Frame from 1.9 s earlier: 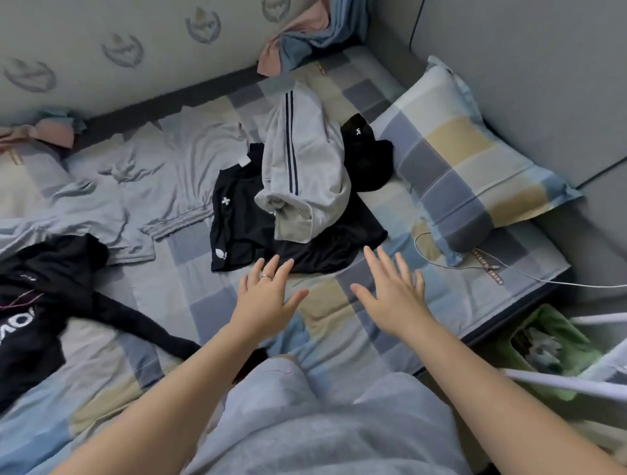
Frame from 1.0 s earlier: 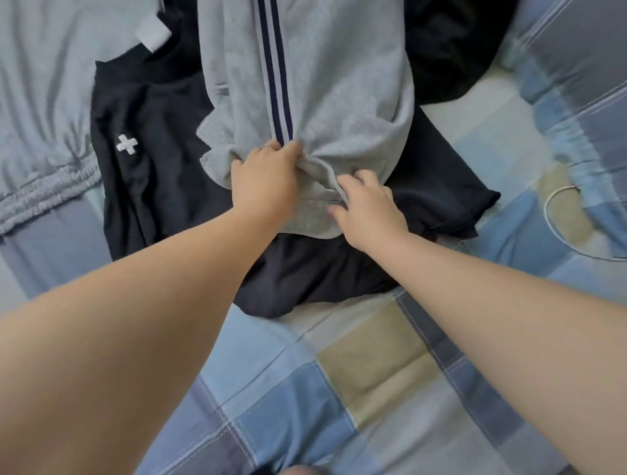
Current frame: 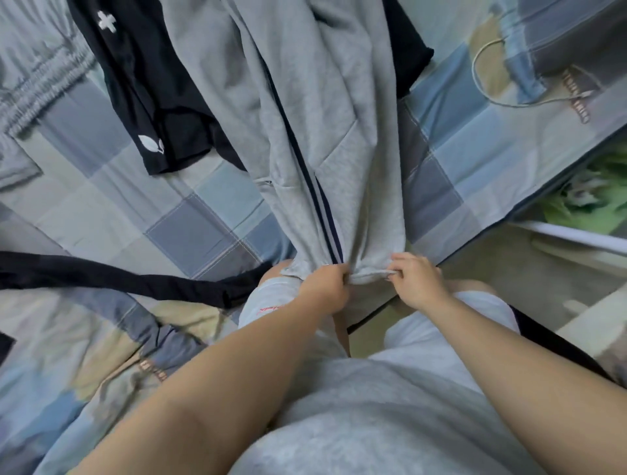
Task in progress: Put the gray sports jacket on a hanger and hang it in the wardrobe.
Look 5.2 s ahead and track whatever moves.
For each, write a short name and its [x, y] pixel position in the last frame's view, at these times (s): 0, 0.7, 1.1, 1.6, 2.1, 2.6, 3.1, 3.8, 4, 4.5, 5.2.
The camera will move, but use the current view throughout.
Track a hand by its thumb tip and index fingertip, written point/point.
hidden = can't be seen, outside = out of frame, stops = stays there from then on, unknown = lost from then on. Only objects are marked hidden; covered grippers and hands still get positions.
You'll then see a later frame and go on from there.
gray sports jacket with navy stripes: [313, 108] [302, 106] [294, 88] [298, 113] [305, 114] [305, 106] [316, 119] outside hidden hidden hidden
left hand: [345, 282]/[349, 277] [281, 52]/[245, 33] [290, 160]/[298, 152] [306, 220]/[269, 196] [264, 36]/outside outside [334, 164]/[298, 124] [554, 462]/[589, 424] unknown
right hand: [389, 274]/[384, 273] [304, 70]/[338, 31] [370, 138]/[376, 140] [366, 203]/[370, 179] [296, 67]/[307, 15] [315, 80]/[303, 73] [364, 170]/[356, 160] [552, 363]/[487, 338] outside unknown

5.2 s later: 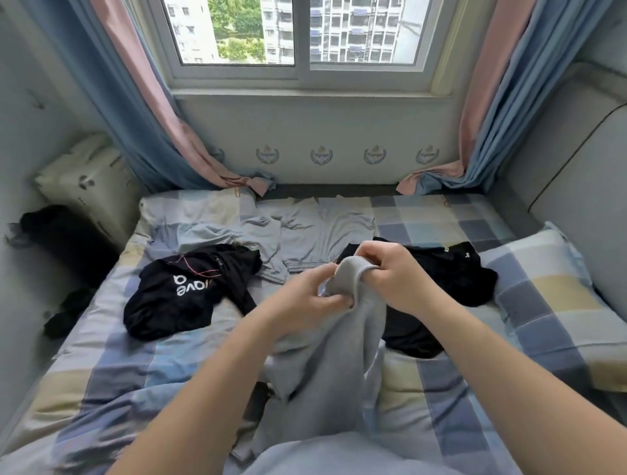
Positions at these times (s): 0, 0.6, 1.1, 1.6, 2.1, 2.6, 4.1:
gray sports jacket with navy stripes: [328, 357] [326, 338] [332, 337] [348, 313] [323, 290] [346, 321] [369, 351]
left hand: [352, 303]/[357, 279] [328, 241]/[330, 258] [338, 283]/[325, 249] [340, 253]/[338, 268] [304, 192]/[307, 210] [322, 235]/[329, 233] [350, 296]/[347, 322]
right hand: [358, 269]/[359, 275] [368, 338]/[381, 342] [358, 281]/[376, 302] [368, 271]/[372, 261] [380, 301]/[379, 294] [379, 248]/[378, 246] [400, 236]/[399, 250]

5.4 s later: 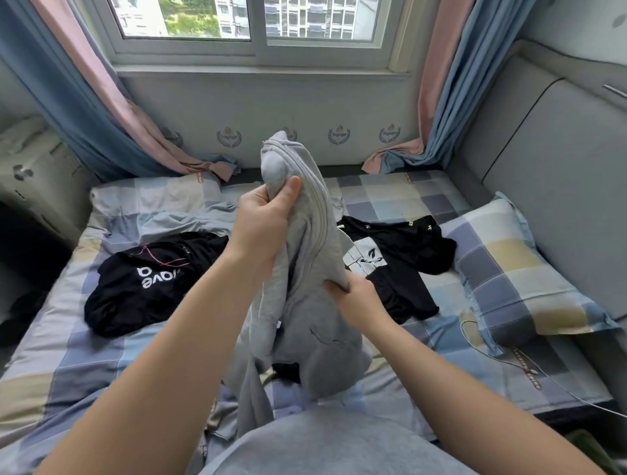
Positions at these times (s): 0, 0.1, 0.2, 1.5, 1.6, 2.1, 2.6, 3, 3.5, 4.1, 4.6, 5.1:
gray sports jacket with navy stripes: [299, 284] [301, 284] [303, 285] [303, 312] [314, 314] [348, 315] [349, 302] [324, 323] [318, 342] [335, 337] [328, 352] [352, 356]
left hand: [297, 179]/[306, 192] [282, 177]/[287, 188] [281, 193]/[272, 195] [296, 238]/[297, 243] [305, 253]/[298, 249] [314, 303]/[324, 330] [316, 300]/[329, 307] [282, 285]/[283, 277] [312, 289]/[322, 288] [287, 317]/[296, 315] [275, 310]/[298, 320] [297, 339]/[300, 344]
right hand: [325, 283]/[325, 292] [335, 273]/[335, 286] [342, 248]/[348, 270] [351, 285]/[351, 289] [351, 272]/[347, 274] [359, 250]/[350, 253] [375, 247]/[366, 247] [359, 316]/[355, 318] [343, 304]/[333, 305] [381, 282]/[371, 293] [384, 309]/[360, 327] [395, 312]/[369, 310]

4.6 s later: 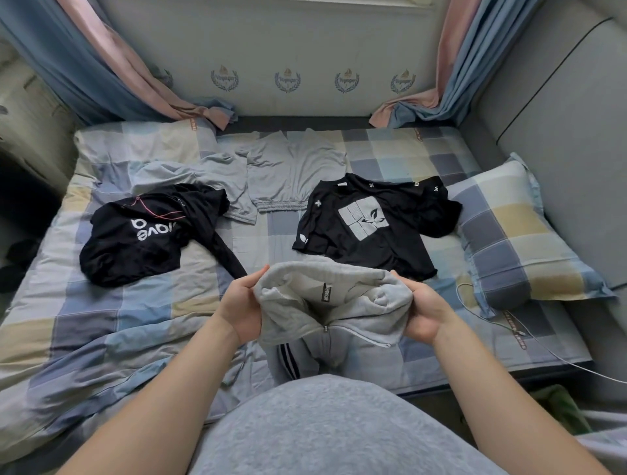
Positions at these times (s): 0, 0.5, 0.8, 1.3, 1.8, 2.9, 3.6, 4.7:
gray sports jacket with navy stripes: [328, 313] [353, 318] [350, 318] [338, 302] [360, 327] outside hidden hidden
left hand: [275, 269]/[299, 280] [297, 298]/[299, 304] [326, 300]/[320, 305] [300, 263]/[312, 264] [319, 277]/[326, 288] outside unknown
right hand: [389, 273]/[362, 289] [402, 277]/[375, 274] [393, 271]/[364, 274] [413, 294]/[425, 298] [403, 325]/[381, 328] outside unknown

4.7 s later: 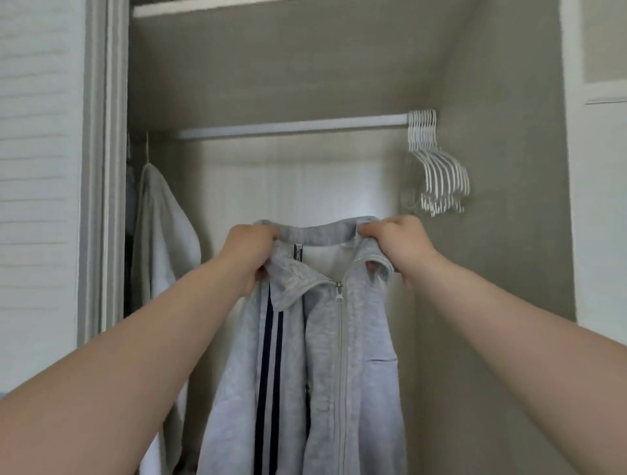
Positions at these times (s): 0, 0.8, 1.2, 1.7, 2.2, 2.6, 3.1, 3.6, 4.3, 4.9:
gray sports jacket with navy stripes: [313, 353] [323, 273] [310, 271] [267, 268] [74, 257] hidden hidden hidden hidden hidden
white wire hanger: hidden hidden [406, 160] [351, 126] [246, 81] outside hidden hidden hidden hidden
left hand: [276, 236]/[279, 235] [314, 179]/[311, 177] [294, 172]/[294, 170] [234, 123]/[239, 129] outside unknown
right hand: [360, 230]/[370, 234] [434, 141]/[428, 135] [433, 128]/[430, 119] [385, 112]/[381, 115] [280, 37]/[283, 58] outside unknown

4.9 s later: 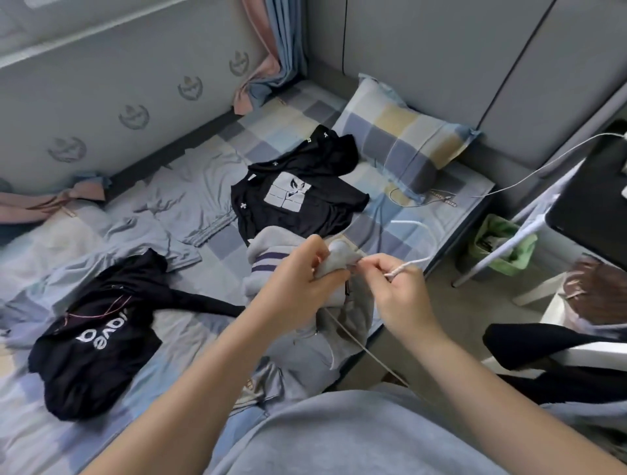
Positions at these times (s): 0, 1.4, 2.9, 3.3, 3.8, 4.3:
gray sports jacket with navy stripes: [309, 309] [291, 288] [304, 280] [314, 292] [313, 269] [311, 276]
white wire hanger: [367, 304] [332, 259] [345, 257] [359, 246] [335, 199] [328, 207]
left hand: [345, 269]/[320, 270] [297, 225]/[307, 210] [322, 236]/[328, 212] [347, 237]/[322, 245] [313, 199]/[292, 222] [303, 198]/[277, 223]
right hand: [360, 258]/[348, 268] [329, 243]/[321, 251] [339, 227]/[341, 251] [361, 195]/[364, 225] [335, 263]/[346, 227] [351, 284]/[368, 287]

